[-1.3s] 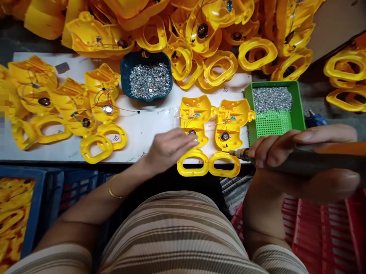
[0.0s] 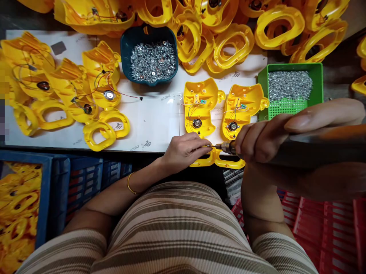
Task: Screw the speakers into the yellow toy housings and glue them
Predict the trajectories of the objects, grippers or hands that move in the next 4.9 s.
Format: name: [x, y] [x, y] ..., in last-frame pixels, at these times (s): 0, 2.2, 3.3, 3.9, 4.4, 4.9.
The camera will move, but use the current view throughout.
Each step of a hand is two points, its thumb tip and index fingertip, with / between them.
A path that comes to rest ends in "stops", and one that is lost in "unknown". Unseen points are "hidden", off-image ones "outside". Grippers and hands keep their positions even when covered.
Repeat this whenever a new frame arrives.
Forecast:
electric screwdriver: [303, 148] [328, 130] [311, 136] [283, 133] [275, 132] [273, 104]
left hand: [211, 148]/[211, 146] [174, 69]/[176, 67] [201, 138]/[201, 137] [201, 140]/[201, 140] [203, 143]/[203, 142] [204, 141]/[185, 109]

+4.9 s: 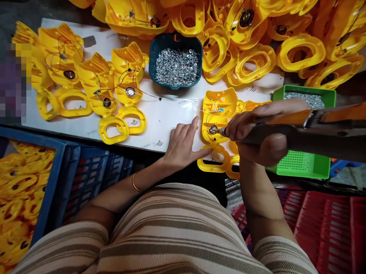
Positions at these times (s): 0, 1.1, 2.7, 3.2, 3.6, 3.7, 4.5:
electric screwdriver: [300, 132] [355, 103] outside stops
blue hot glue gun: [342, 165] [342, 165] hidden hidden outside outside [278, 189]
yellow toy housing: [216, 123] [215, 127] [209, 128] [223, 126] [219, 121] stops
yellow toy housing: [247, 110] [247, 110] [218, 151] [220, 152] [225, 154] [225, 156] [213, 151]
left hand: [212, 149]/[198, 116] [208, 142]/[209, 117] [171, 141]/[187, 147] [189, 151]/[206, 133] [221, 163]/[234, 129] [223, 168]/[238, 130] [237, 169]/[245, 135]
right hand: [278, 130]/[263, 115] [251, 139]/[241, 108] unknown

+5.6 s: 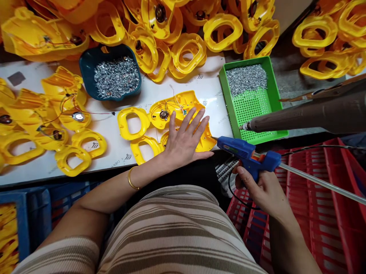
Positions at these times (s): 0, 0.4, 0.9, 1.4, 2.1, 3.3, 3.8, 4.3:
blue hot glue gun: [249, 156] [248, 157] [253, 143] [237, 123] [233, 121] outside [353, 147] [299, 91]
yellow toy housing: [168, 112] [168, 112] [184, 109] [178, 107] [175, 106] [180, 110] [169, 106] [169, 106]
left hand: [212, 151]/[209, 117] [212, 151]/[208, 118] [202, 122]/[193, 89] [200, 115]/[195, 82] [201, 116]/[197, 84] [201, 120]/[198, 90] [181, 154]/[174, 129] [181, 154]/[173, 132]
right hand: [236, 165]/[240, 183] [235, 169]/[242, 185] [241, 155]/[231, 158] [228, 130]/[223, 132] [223, 128]/[222, 132] outside/[344, 172] unknown

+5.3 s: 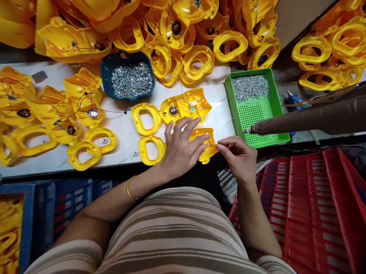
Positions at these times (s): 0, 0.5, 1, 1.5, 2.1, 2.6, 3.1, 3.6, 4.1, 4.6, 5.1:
yellow toy housing: [177, 109] [177, 109] [177, 109] [177, 109] [177, 109] [177, 109] [183, 103] [190, 108] stops
yellow toy housing: [186, 146] [185, 146] [185, 145] [181, 151] [176, 159] [175, 151] [172, 144] stops
left hand: [204, 145]/[207, 139] [208, 144]/[204, 145] [209, 143]/[205, 144] [205, 150]/[204, 151] [198, 155]/[202, 141] [201, 141]/[203, 130] [181, 114]/[185, 113] [206, 99]/[208, 102] [202, 103]/[201, 108] stops
right hand: [215, 144]/[217, 143] [220, 145]/[217, 137] [211, 151]/[209, 141] [207, 147]/[202, 144] [197, 152]/[194, 147] [203, 134]/[203, 129] [196, 83]/[195, 85] [212, 95]/[209, 92] [214, 105]/[210, 101] [210, 108]/[205, 104] [205, 97]/[201, 107]

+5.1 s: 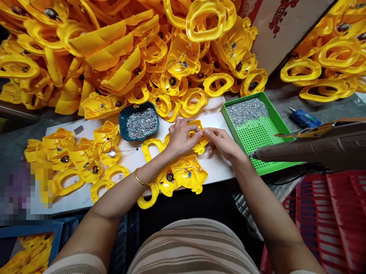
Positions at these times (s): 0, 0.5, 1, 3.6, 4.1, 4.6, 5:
yellow toy housing: [188, 139] [184, 137] [181, 134] hidden hidden hidden hidden
yellow toy housing: [90, 163] [90, 163] [90, 163] [90, 163] [90, 163] [90, 163] [87, 156]
yellow toy housing: [109, 148] [109, 148] [109, 148] [109, 148] [109, 148] [109, 148] [103, 141]
left hand: [200, 132]/[200, 135] [200, 128]/[201, 114] [208, 123]/[206, 109] unknown
right hand: [200, 129]/[200, 135] [200, 126]/[201, 129] [204, 120]/[201, 119] unknown

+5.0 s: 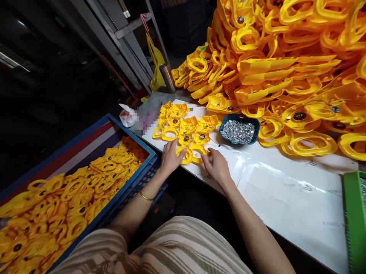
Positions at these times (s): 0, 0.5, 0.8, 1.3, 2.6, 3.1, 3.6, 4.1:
yellow toy housing: [186, 135] [197, 152] [236, 173] stops
yellow toy housing: [202, 134] [222, 159] [278, 202] [278, 202] [284, 203] [280, 200] stops
small round speaker: [202, 137] [221, 163] [276, 208] [281, 212] [294, 223] [285, 212] [279, 209] [279, 209]
left hand: [184, 149]/[180, 139] [199, 182]/[199, 169] [226, 198]/[232, 187] [233, 197]/[234, 190] [282, 213]/[273, 208] [264, 206]/[270, 191] [261, 204]/[273, 188] [266, 205]/[280, 190]
right hand: [204, 153]/[207, 149] [221, 193]/[220, 182] [270, 239]/[270, 225] [272, 212]/[276, 214] [285, 222]/[285, 214] [277, 210]/[277, 204] [274, 211]/[273, 203] [274, 211]/[272, 208]

